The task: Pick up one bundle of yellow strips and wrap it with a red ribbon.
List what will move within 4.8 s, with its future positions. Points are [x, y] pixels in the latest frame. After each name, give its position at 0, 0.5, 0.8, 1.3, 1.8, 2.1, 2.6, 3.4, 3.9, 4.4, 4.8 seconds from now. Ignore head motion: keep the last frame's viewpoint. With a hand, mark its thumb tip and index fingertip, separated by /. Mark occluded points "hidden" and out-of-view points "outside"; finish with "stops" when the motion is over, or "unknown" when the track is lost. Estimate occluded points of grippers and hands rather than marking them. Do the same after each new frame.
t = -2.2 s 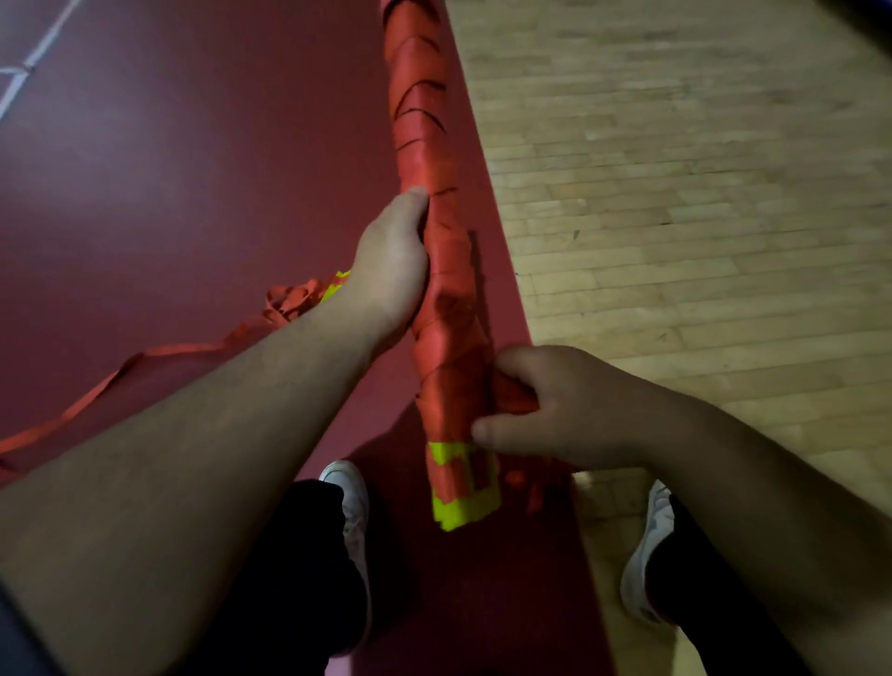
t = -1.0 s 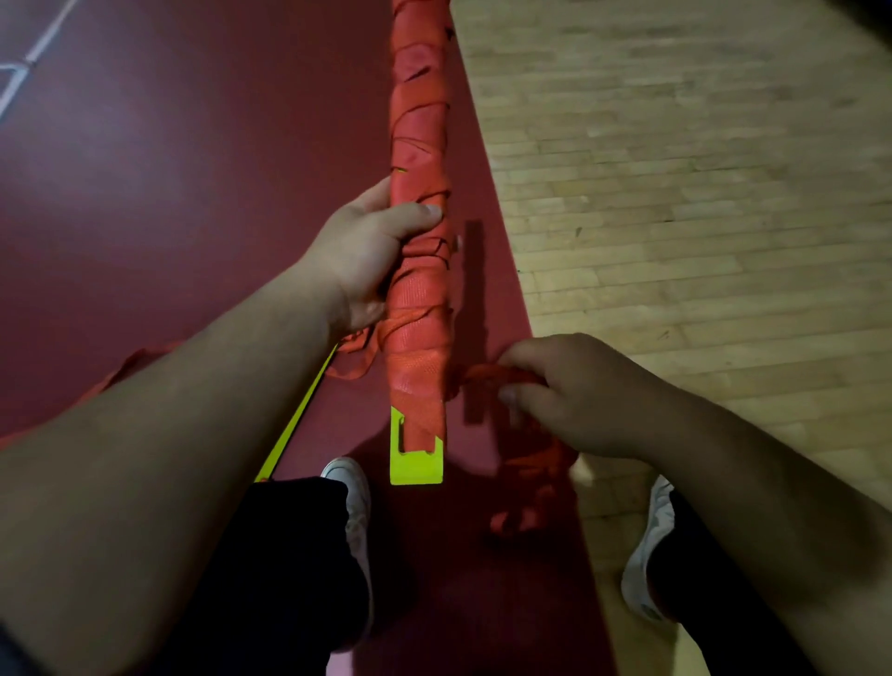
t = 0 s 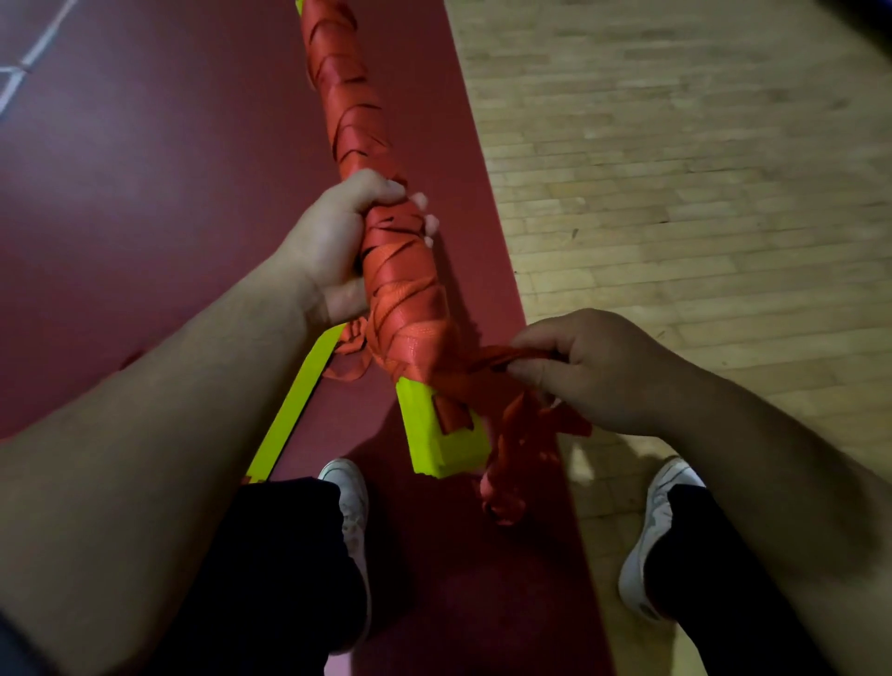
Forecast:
bundle of yellow strips wrapped in red: [387, 223] [403, 242] [416, 292] [433, 330] [524, 340] [538, 316] [502, 309] [479, 287] [483, 282] [470, 288] [474, 269]
red ribbon: [488, 358] [510, 348] [503, 369] [495, 400] [554, 373] [589, 369] [661, 257] [604, 243] [586, 265] [573, 248] [568, 253]
left hand: [404, 190]/[416, 191] [403, 203]/[418, 223] [440, 249]/[434, 276] [469, 297]/[456, 334] [482, 400]/[503, 359] [530, 341]/[534, 324] [533, 257]/[539, 313] [502, 256]/[508, 275] [521, 251]/[504, 251] [511, 192]/[494, 234] [496, 215]/[496, 217]
right hand: [504, 364]/[494, 375] [508, 354]/[494, 312] [466, 380]/[444, 304] [470, 406]/[431, 351] [525, 300]/[542, 257] [586, 235]/[612, 209] [613, 262]/[608, 288] [595, 253]/[584, 290] [572, 303]/[561, 305] [583, 261]/[564, 301] [583, 266]/[565, 302]

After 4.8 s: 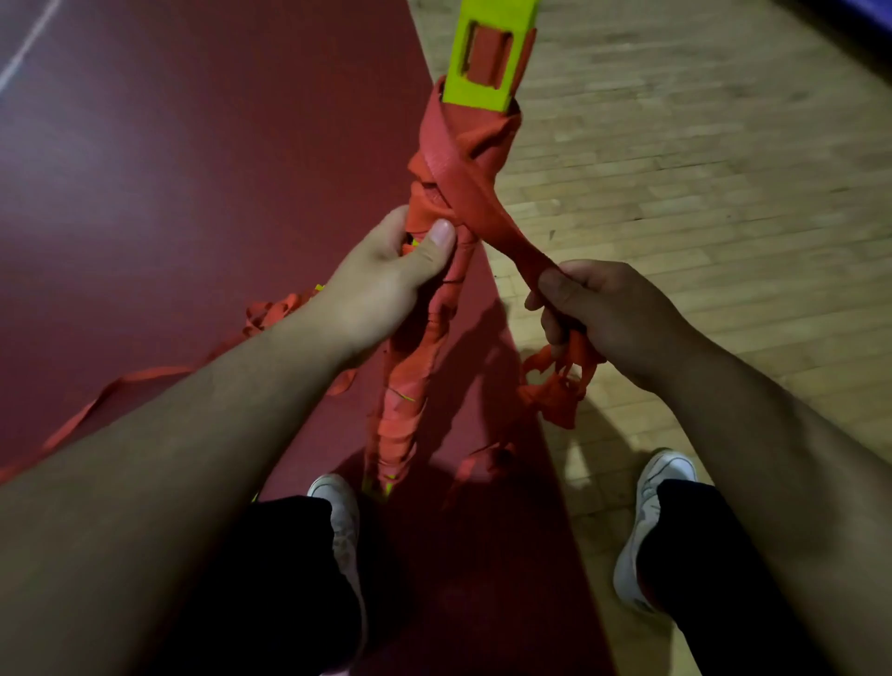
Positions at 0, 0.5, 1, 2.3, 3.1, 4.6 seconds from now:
bundle of yellow strips wrapped in red: [436, 279] [431, 275] [438, 253] [403, 263] [422, 266] [423, 297]
red ribbon: [527, 258] [522, 264] [508, 256] [482, 290] [485, 361] [482, 297]
left hand: [452, 225]/[455, 226] [481, 267]/[463, 233] [415, 165]/[460, 188] [358, 123]/[438, 180] [352, 125]/[454, 154] [425, 188]/[456, 236]
right hand: [542, 270]/[529, 306] [537, 268]/[530, 302] [518, 263]/[511, 304] [502, 295]/[503, 342] [426, 341]/[427, 371] [496, 305]/[487, 336]

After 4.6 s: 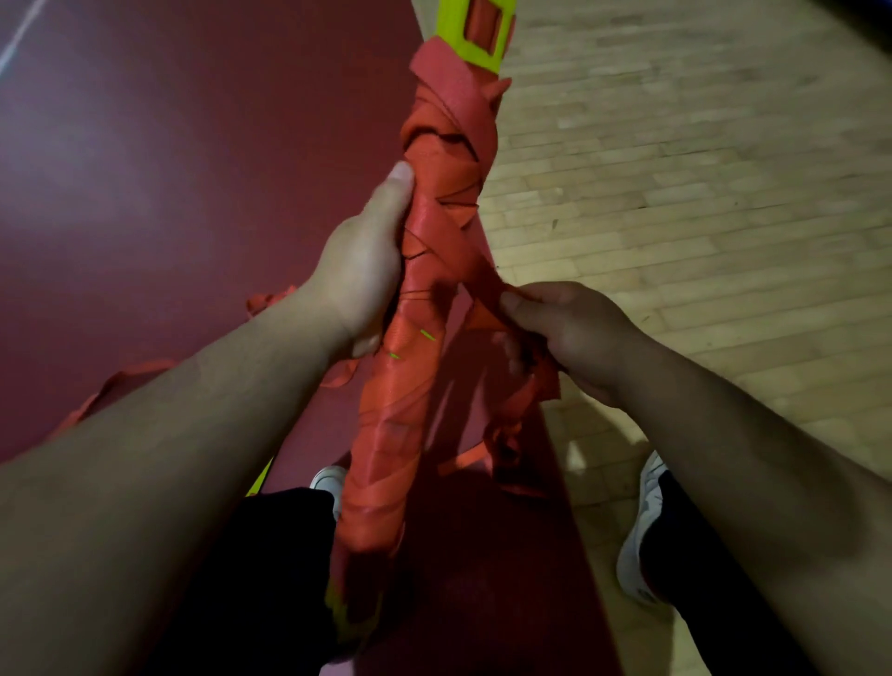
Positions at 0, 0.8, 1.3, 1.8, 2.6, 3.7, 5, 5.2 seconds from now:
bundle of yellow strips wrapped in red: [425, 286] [397, 271] [382, 249] [397, 268] [353, 251] hidden hidden hidden
red ribbon: [485, 286] [509, 291] [505, 328] [437, 352] [492, 346] outside hidden hidden
left hand: [427, 172]/[458, 223] [430, 189]/[429, 211] [407, 155]/[420, 208] [459, 197]/[443, 214] [399, 143]/[389, 160] unknown
right hand: [500, 295]/[491, 326] [534, 339]/[514, 331] [515, 394]/[504, 346] [476, 333]/[471, 338] [497, 402]/[511, 410] [744, 140]/[785, 157] unknown

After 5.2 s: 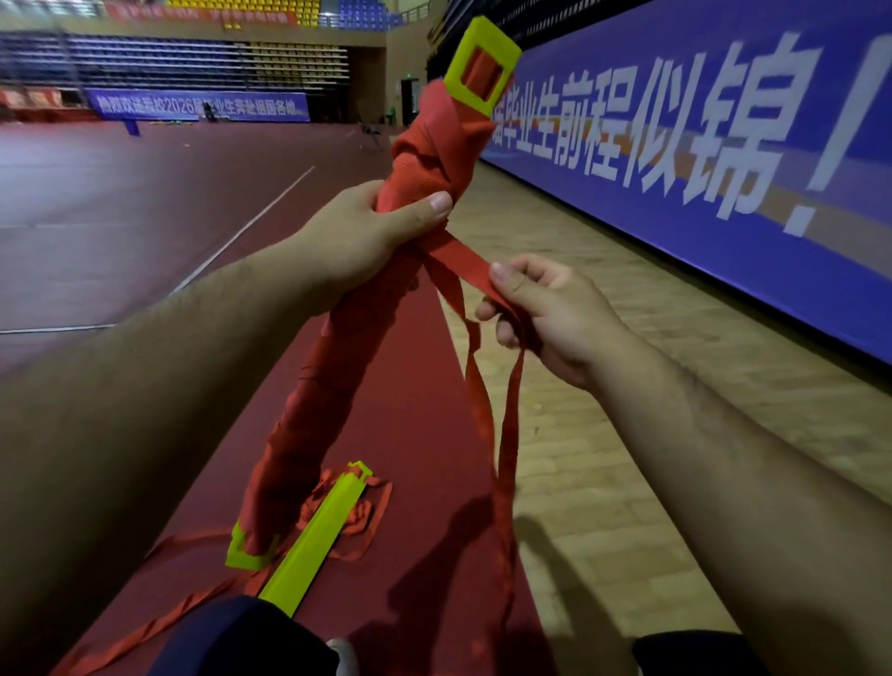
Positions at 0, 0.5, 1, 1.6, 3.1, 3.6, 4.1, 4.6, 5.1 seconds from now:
bundle of yellow strips wrapped in red: [376, 286] [377, 283] [379, 227] [397, 326] [457, 382] [469, 432] [458, 473] [449, 474] [449, 464]
red ribbon: [495, 290] [488, 305] [475, 226] [450, 314] [480, 420] [483, 461] [472, 498] [457, 492] [455, 498]
left hand: [453, 195]/[434, 218] [473, 184]/[446, 217] [444, 79]/[441, 129] [423, 145]/[448, 231] [445, 245]/[492, 288] [507, 374]/[489, 371] [471, 416]/[476, 414] [442, 391]/[469, 426] [471, 428]/[454, 421]
right hand: [487, 269]/[484, 283] [477, 288]/[476, 299] [476, 238]/[467, 254] [440, 328]/[449, 344] [484, 403]/[467, 430] [461, 470]/[469, 460] [472, 494]/[483, 509] [451, 480]/[459, 502] [442, 506]/[448, 501]

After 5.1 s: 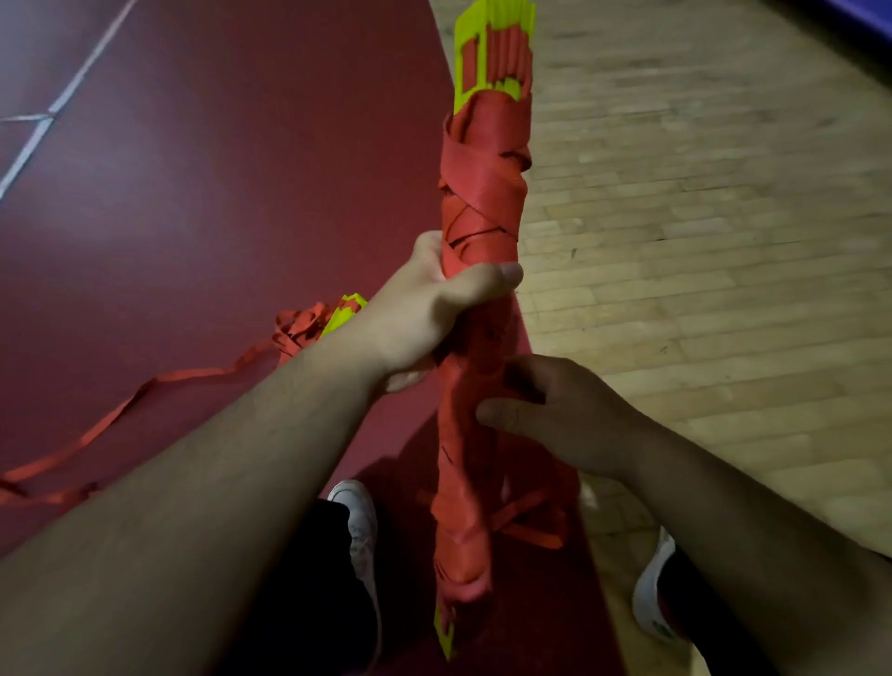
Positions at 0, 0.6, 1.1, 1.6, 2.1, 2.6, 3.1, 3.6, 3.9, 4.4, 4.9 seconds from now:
bundle of yellow strips wrapped in red: [475, 334] [472, 344] [472, 343] [468, 316] [462, 315] [475, 339] [452, 305] [454, 321] [464, 311] [453, 308] [454, 318]
red ribbon: [485, 390] [489, 378] [490, 385] [496, 393] [496, 398] [491, 408] [492, 405] [497, 418] [491, 415] [500, 419] [494, 442]
left hand: [519, 272]/[484, 255] [519, 268]/[504, 267] [493, 205]/[496, 278] [476, 221]/[505, 260] [471, 237]/[504, 276] [512, 293]/[518, 303] [389, 201]/[481, 217] [467, 254]/[495, 259] [439, 217]/[487, 269] [448, 235]/[488, 224] [477, 249]/[490, 278]
right hand: [464, 407]/[473, 390] [484, 386]/[492, 401] [478, 372]/[478, 381] [505, 383]/[493, 414] [486, 391]/[470, 418] [474, 427]/[476, 439] [510, 417]/[456, 400] [519, 438]/[475, 429] [490, 422]/[466, 412] [514, 431]/[455, 452] [514, 434]/[486, 453]

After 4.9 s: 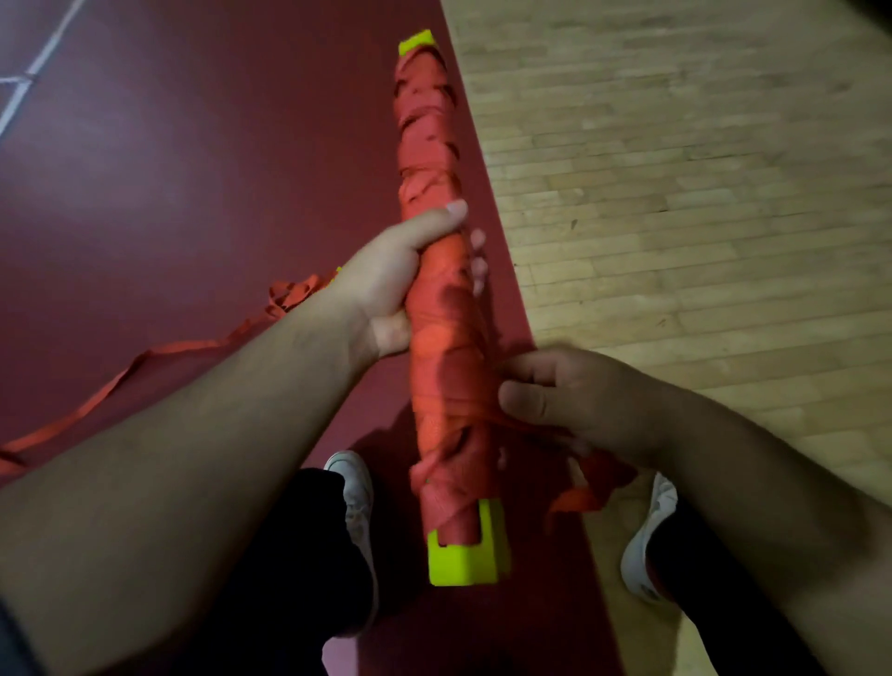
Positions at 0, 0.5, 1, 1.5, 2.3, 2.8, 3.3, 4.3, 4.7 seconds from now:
bundle of yellow strips wrapped in red: [442, 279] [440, 301] [437, 286] [442, 264] [435, 246] [431, 285] [436, 273] [438, 268] [444, 241]
red ribbon: [481, 404] [459, 404] [461, 395] [474, 378] [490, 364] [473, 376] [469, 384] [460, 388] [476, 388]
left hand: [468, 208]/[481, 239] [495, 261]/[476, 281] [477, 208]/[465, 255] [438, 169]/[469, 212] [351, 163]/[466, 175] [444, 203]/[459, 255] [411, 170]/[470, 224] [453, 207]/[492, 222] unknown
right hand: [499, 393]/[475, 416] [431, 441]/[446, 412] [445, 427]/[454, 420] [491, 393]/[445, 389] [513, 364]/[450, 361] [482, 401]/[457, 381] [465, 403]/[438, 400] [476, 395]/[475, 373] [503, 371]/[468, 375]

